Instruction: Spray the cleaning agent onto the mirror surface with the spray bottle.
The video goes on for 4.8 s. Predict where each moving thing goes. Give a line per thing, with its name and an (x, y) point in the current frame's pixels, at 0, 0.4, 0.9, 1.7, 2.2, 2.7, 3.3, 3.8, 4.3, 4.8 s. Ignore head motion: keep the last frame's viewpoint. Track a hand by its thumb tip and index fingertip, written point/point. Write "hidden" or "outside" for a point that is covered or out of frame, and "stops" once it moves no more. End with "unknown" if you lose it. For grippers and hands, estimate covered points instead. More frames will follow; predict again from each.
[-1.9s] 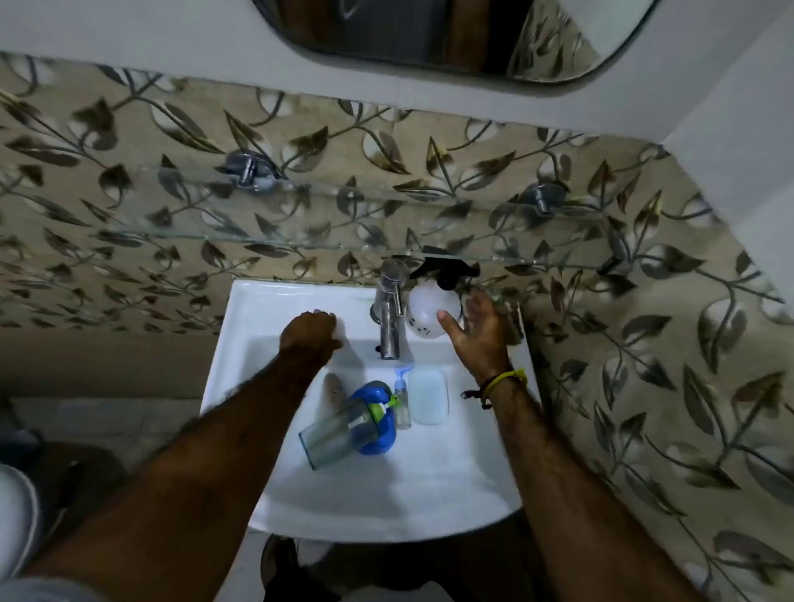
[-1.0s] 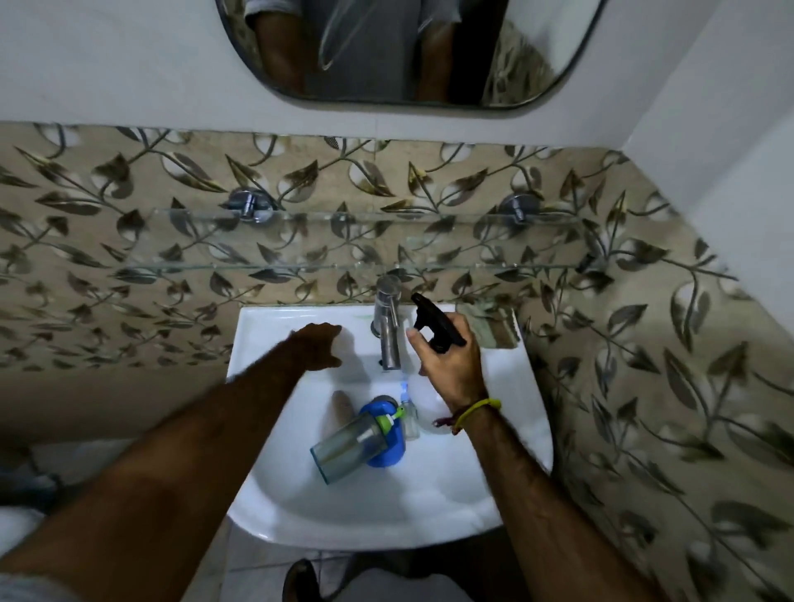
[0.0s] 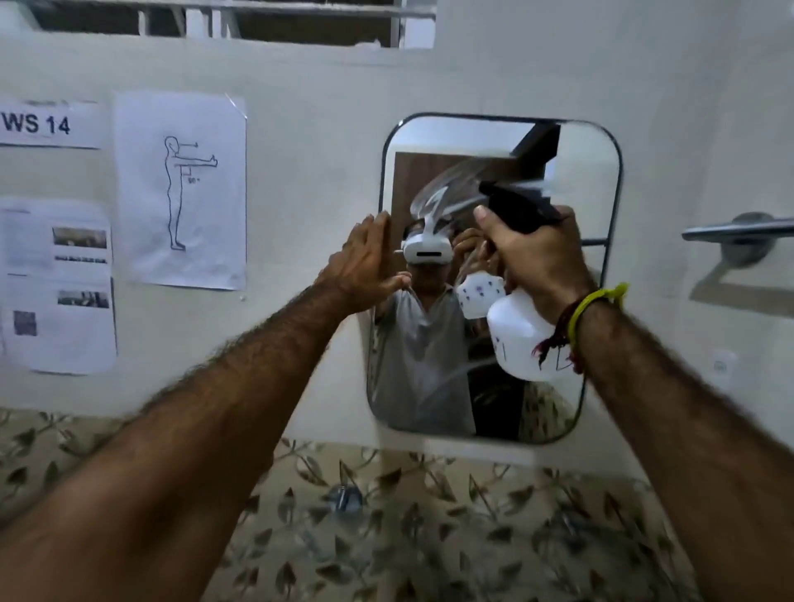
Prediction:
white spray bottle with black trigger: (524, 319) (548, 281) (547, 343) (513, 462) (574, 413) (602, 286) (594, 285) (566, 373) (528, 479) (546, 455)
left hand: (411, 279)/(385, 212) (424, 279)/(400, 194) (414, 299)/(390, 215) (391, 392)/(380, 311) (382, 403)/(372, 322) (399, 323)/(400, 237) (405, 302)/(407, 229) (415, 338)/(422, 279) (405, 375)/(415, 321) (425, 375)/(425, 314)
right hand: (481, 207)/(482, 229) (502, 170)/(510, 201) (495, 235)/(503, 264) (427, 384)/(440, 382) (456, 397)/(475, 393) (466, 291)/(477, 278) (529, 184)/(558, 190) (501, 292)/(527, 317) (456, 396)/(472, 399) (485, 361)/(501, 370)

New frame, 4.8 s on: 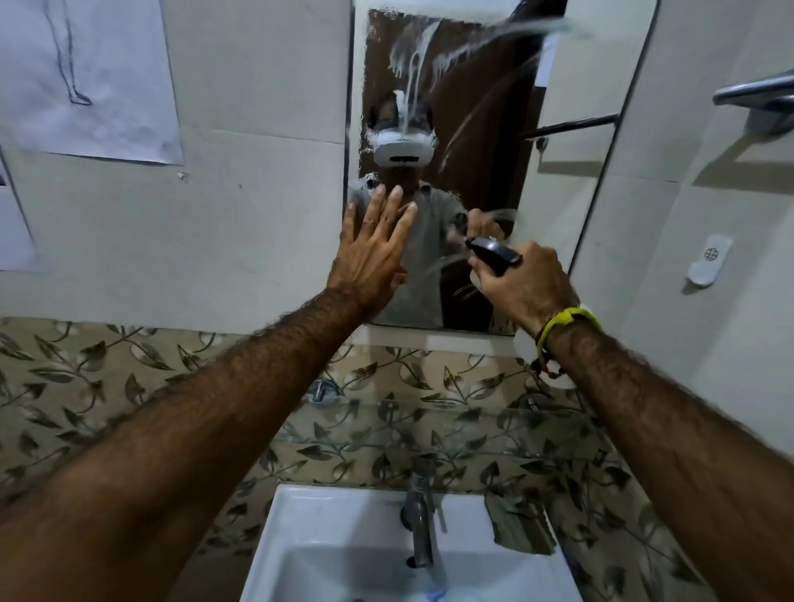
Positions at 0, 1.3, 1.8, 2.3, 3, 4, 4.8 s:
white spray bottle with black trigger: (531, 345) (542, 357) (556, 403) (574, 364) (600, 207) (587, 375) (628, 264)
left hand: (406, 269)/(408, 199) (422, 259)/(450, 190) (436, 274)/(464, 212) (452, 248)/(476, 178) (478, 194)/(494, 126) (474, 279)/(492, 212) (485, 250)/(505, 179)
right hand: (475, 250)/(490, 261) (505, 250)/(518, 283) (513, 297)/(529, 319) (533, 251)/(547, 276) (615, 34)/(618, 83) (539, 266)/(558, 290) (624, 112)/(625, 157)

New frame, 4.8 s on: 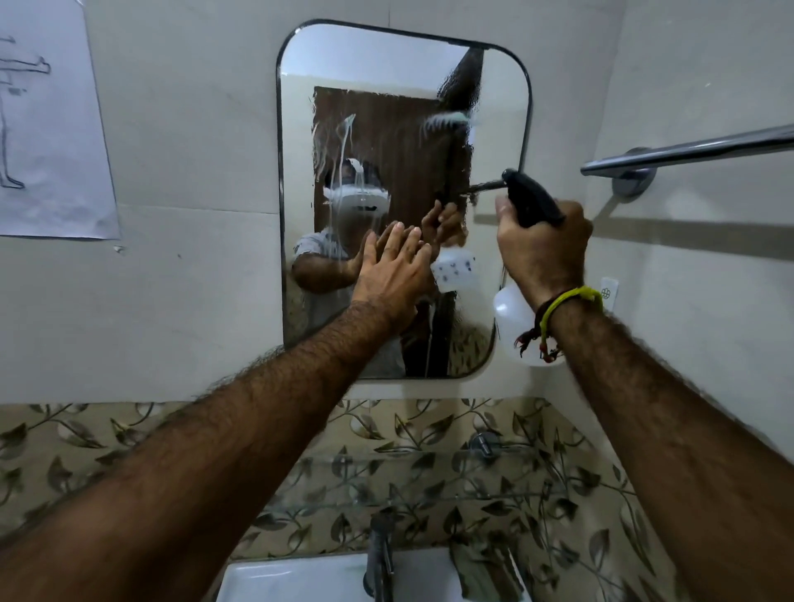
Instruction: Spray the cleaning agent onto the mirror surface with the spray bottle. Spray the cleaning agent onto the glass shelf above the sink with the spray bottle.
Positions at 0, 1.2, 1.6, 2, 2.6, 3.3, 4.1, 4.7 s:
white spray bottle with black trigger: (524, 310) (487, 499) (411, 512) (361, 529) outside outside outside outside
left hand: (415, 302)/(425, 238) (367, 398)/(366, 341) (334, 431)/(322, 368) (285, 464)/(278, 412) (218, 551)/(195, 495) (182, 566)/(183, 497) (287, 539)/(276, 484) (298, 553)/(294, 487)
right hand: (500, 189)/(507, 223) (472, 391)/(479, 417) (384, 409)/(396, 437) (342, 421)/(353, 450) (233, 534)/(252, 536) (240, 529)/(258, 559) (331, 522)/(343, 558) (370, 521)/(378, 546)

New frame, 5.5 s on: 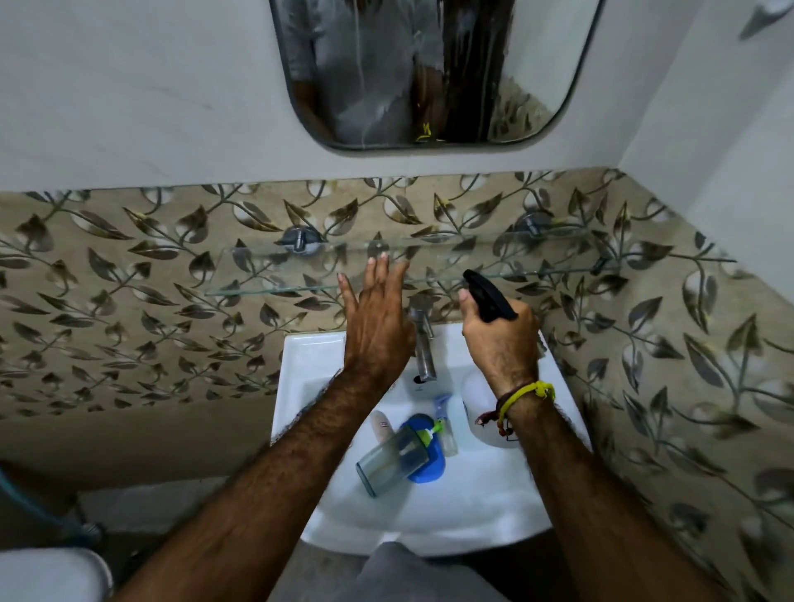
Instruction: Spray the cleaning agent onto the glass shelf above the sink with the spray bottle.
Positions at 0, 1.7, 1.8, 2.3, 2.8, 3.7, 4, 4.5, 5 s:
white spray bottle with black trigger: (488, 395) (623, 412) (616, 409) (571, 403) (508, 400) (401, 391) (353, 388) (319, 388) (351, 386)
left hand: (402, 315)/(396, 258) (512, 292)/(497, 286) (509, 294)/(502, 287) (501, 326)/(506, 267) (421, 325)/(408, 278) (303, 326)/(260, 285) (277, 330)/(236, 284) (275, 333)/(239, 290) (283, 339)/(236, 289)
right hand: (464, 290)/(471, 321) (637, 298)/(629, 326) (627, 297)/(621, 327) (564, 292)/(565, 322) (486, 299)/(488, 318) (345, 303)/(356, 325) (290, 305)/(306, 328) (232, 312)/(256, 334) (278, 301)/(296, 322)

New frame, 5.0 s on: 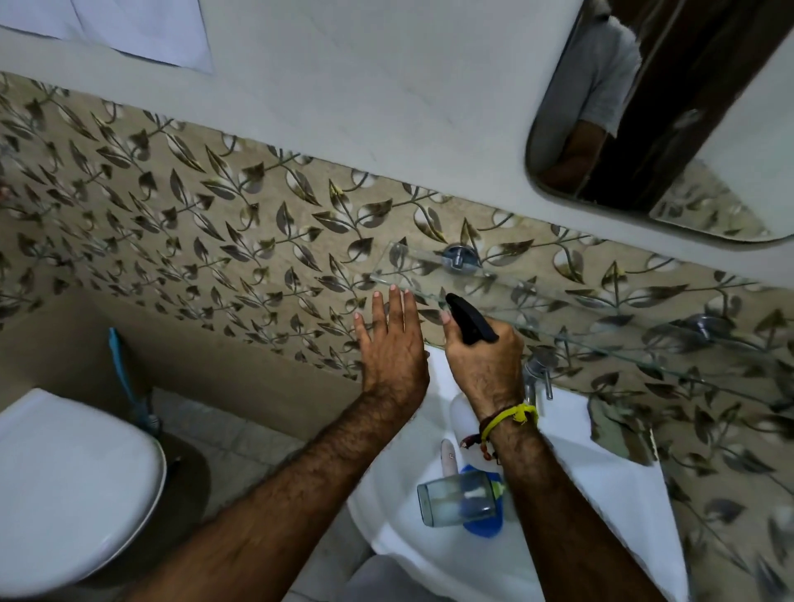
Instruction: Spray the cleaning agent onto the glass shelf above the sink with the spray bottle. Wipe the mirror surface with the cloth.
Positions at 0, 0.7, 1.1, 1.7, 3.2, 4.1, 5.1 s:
white spray bottle with black trigger: (469, 416) (532, 491) (585, 502) (588, 449) (554, 402) stops
pale green and brown cloth: (622, 429) (622, 429) (622, 429) (622, 429) (610, 424) (554, 486) (571, 187)
left hand: (421, 344)/(402, 285) (488, 391)/(475, 330) (490, 428)/(488, 384) (498, 417)/(477, 390) (494, 415)/(484, 389) (499, 422)/(487, 386) (562, 110)/(593, 58)
right hand: (445, 312)/(452, 337) (542, 388)/(540, 399) (603, 413)/(596, 432) (598, 392)/(602, 379) (608, 441)/(610, 428) (602, 466)/(579, 458) (657, 152)/(622, 141)

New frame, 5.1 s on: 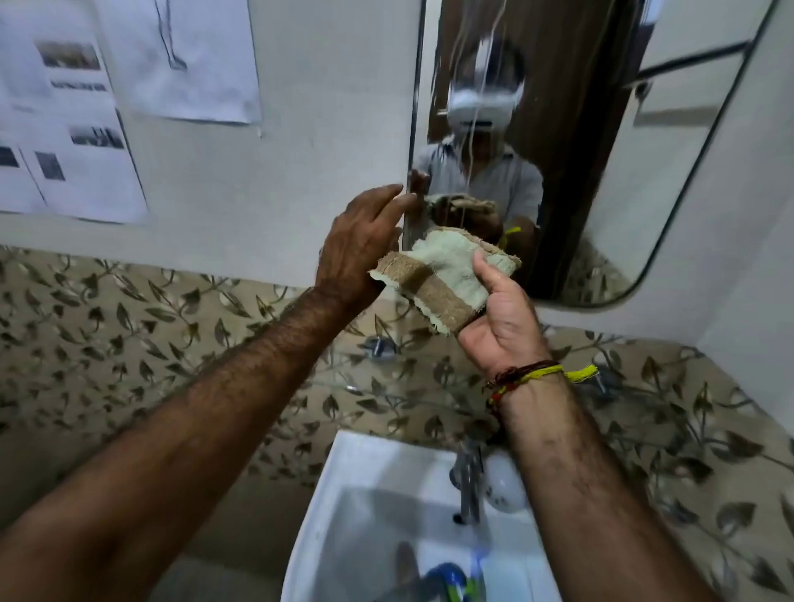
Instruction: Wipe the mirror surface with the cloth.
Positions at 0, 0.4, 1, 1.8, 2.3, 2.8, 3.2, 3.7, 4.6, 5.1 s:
pale green and brown cloth: (444, 276) (539, 51) outside outside outside outside outside (444, 68) (455, 112) (472, 117)
left hand: (395, 228)/(409, 193) (409, 30)/outside outside outside outside outside (410, 1)/outside (410, 33)/outside (416, 114)/(403, 47) (416, 123)/(401, 56)
right hand: (466, 249)/(448, 243) (574, 6)/(573, 1) outside outside outside (445, 11)/outside (445, 57)/outside (426, 114)/(408, 73) (450, 146)/(429, 96) (459, 155)/(449, 90)

